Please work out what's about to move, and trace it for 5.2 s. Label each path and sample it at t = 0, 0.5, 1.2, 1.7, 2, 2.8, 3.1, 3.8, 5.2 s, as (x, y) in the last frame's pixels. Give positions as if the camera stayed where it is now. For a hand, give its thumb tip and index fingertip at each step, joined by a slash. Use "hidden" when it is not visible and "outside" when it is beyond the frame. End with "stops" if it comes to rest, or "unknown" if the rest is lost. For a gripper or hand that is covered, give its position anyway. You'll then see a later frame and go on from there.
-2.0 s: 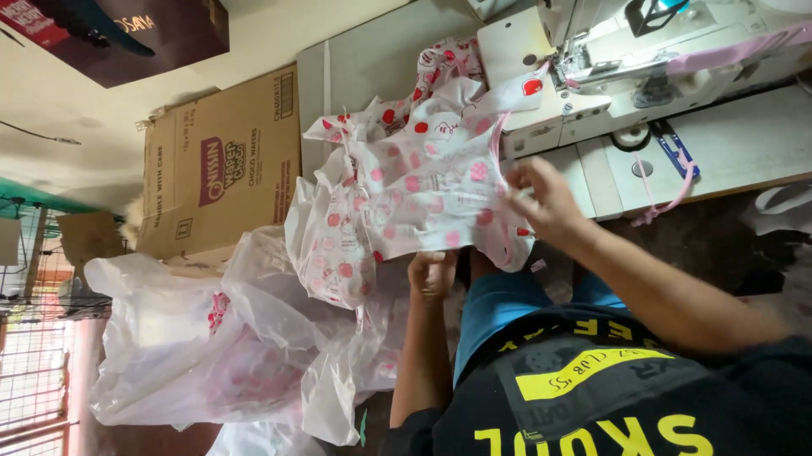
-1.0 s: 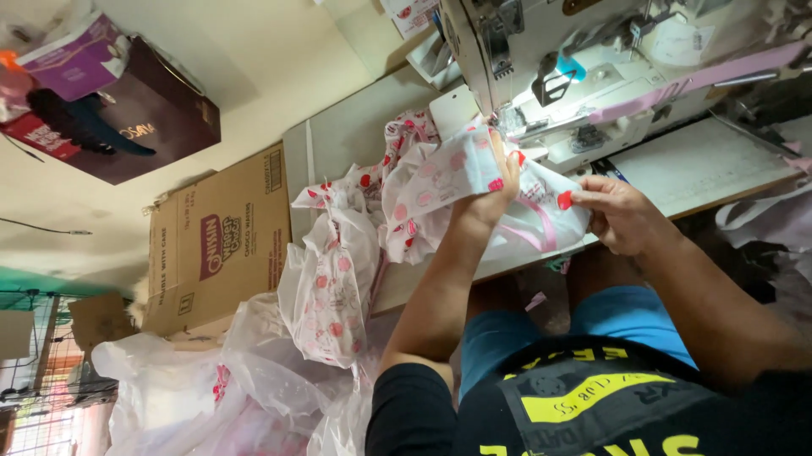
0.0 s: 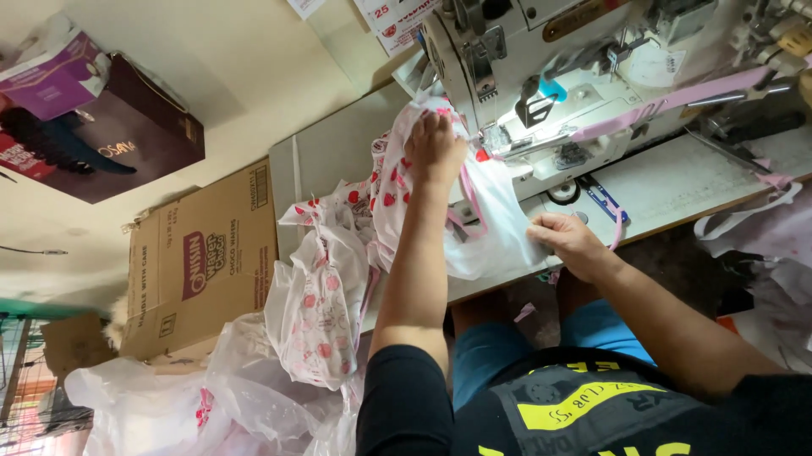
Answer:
white strawberry-print garment with pink trim: (464, 203) (455, 195) (417, 149) (395, 147) (389, 156) stops
white strawberry-print garment with pink trim: hidden hidden hidden (308, 279) (318, 281) (365, 276) (395, 276) (437, 263) (453, 233)
left hand: (460, 139)/(447, 121) (475, 260)/(485, 253) (426, 165)/(427, 150) (327, 289)/(308, 273) (310, 289)/(310, 285) (377, 272)/(375, 263) (382, 276)/(378, 273) (274, 287)/(261, 282) (445, 186)/(458, 165)
right hand: (529, 226)/(528, 233) (530, 218)/(522, 189) (492, 180)/(487, 170) (389, 204)/(378, 177) (398, 232)/(384, 210) (381, 262)/(385, 252) (411, 253)/(408, 250) (478, 247)/(461, 224) (485, 255)/(477, 246)

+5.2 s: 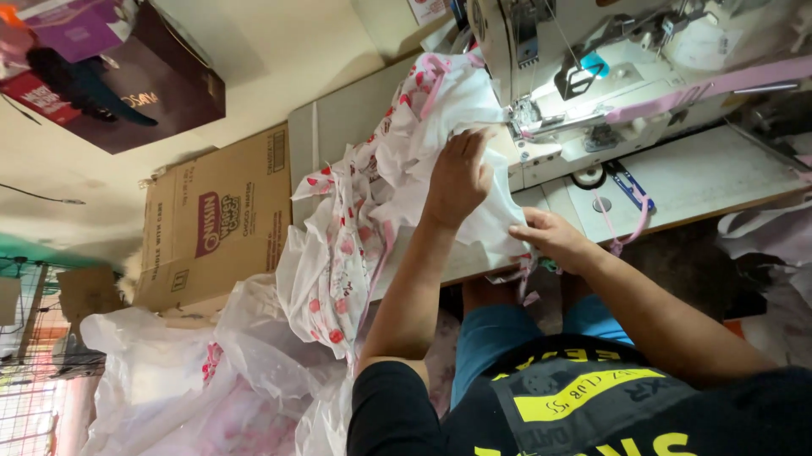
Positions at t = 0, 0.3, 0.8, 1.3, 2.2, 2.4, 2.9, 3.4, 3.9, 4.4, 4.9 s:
white strawberry-print garment with pink trim: (480, 209) (482, 212) (499, 213) (510, 186) (516, 175) (521, 175) (544, 219) (507, 196) (478, 143) (464, 130) (444, 119)
left hand: (477, 161)/(492, 140) (468, 140)/(473, 125) (520, 179)/(513, 153) (492, 167)/(496, 167) (490, 156)/(486, 137) (525, 252)/(530, 240) (501, 257)/(516, 242) (483, 228)/(484, 202) (482, 122)/(483, 99) (502, 145)/(502, 123) (465, 117)/(465, 100)
right hand: (509, 234)/(501, 225) (506, 236)/(504, 237) (561, 231)/(549, 234) (564, 216)/(559, 222) (542, 179)/(544, 192) (541, 189)/(548, 195) (649, 168)/(633, 160) (555, 196)/(549, 205) (548, 181)/(542, 190) (544, 181)/(537, 165) (537, 181)/(530, 154)

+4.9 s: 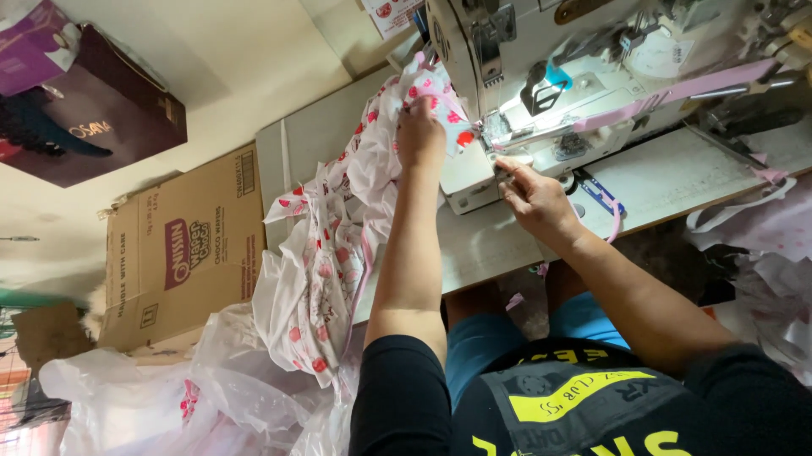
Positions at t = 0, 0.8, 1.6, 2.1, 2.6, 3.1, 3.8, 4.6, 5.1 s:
white strawberry-print garment with pink trim: (409, 127) (535, 234) (437, 219) (466, 219) (474, 188) (458, 181) (452, 177) (424, 147) (398, 150)
left hand: (429, 124)/(427, 107) (506, 332)/(508, 320) (467, 191)/(469, 180) (488, 172)/(477, 145) (494, 220)/(500, 201) (460, 148)/(455, 123) (476, 257)/(468, 246) (421, 145)/(422, 133) (299, 229)/(283, 233)
right hand: (503, 185)/(494, 159) (592, 209)/(597, 213) (480, 238)/(476, 237) (550, 212)/(547, 222) (553, 193)/(554, 198) (520, 210)/(520, 215) (532, 210)/(528, 189) (498, 153)/(496, 153) (402, 224)/(387, 197)

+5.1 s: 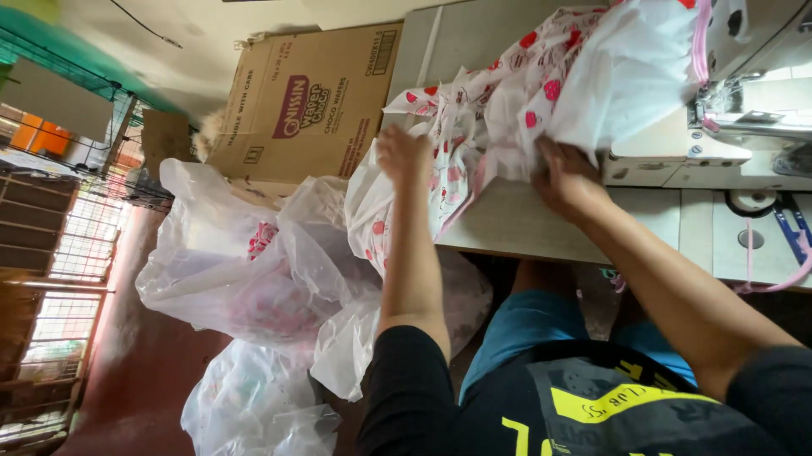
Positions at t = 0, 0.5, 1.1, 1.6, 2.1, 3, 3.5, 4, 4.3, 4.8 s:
white strawberry-print garment with pink trim: (590, 91) (618, 61) stops
white strawberry-print garment with pink trim: (406, 177) (423, 146) (505, 199) (604, 218) (616, 214) (625, 216) (617, 213) (644, 192) (660, 165) (683, 162)
left hand: (430, 136)/(412, 134) (412, 150)/(412, 140) (466, 71)/(474, 63) (656, 160)/(676, 147) (710, 153)/(717, 116) (666, 122)/(670, 122) (707, 169)/(715, 132) (597, 226)/(608, 203) (624, 144)/(608, 114) (647, 238)/(668, 234)
right hand: (538, 176)/(537, 140) (467, 158)/(483, 118) (597, 253)/(569, 226) (694, 231)/(688, 240) (721, 235)/(707, 244) (718, 226)/(705, 233) (718, 246)/(705, 253) (713, 241)/(703, 251) (705, 233)/(697, 245) (704, 216)/(707, 176)

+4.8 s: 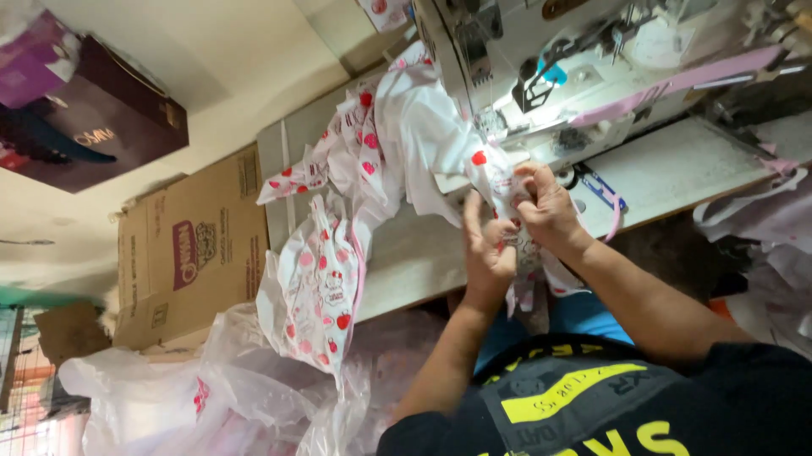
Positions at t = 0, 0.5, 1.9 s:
white strawberry-print garment with pink trim: (482, 177) (522, 217) (435, 152)
left hand: (497, 240)/(505, 232) (494, 265)/(508, 259) (482, 175)/(467, 146)
right hand: (524, 207)/(508, 178) (643, 174)/(637, 163) (509, 197)/(509, 173)

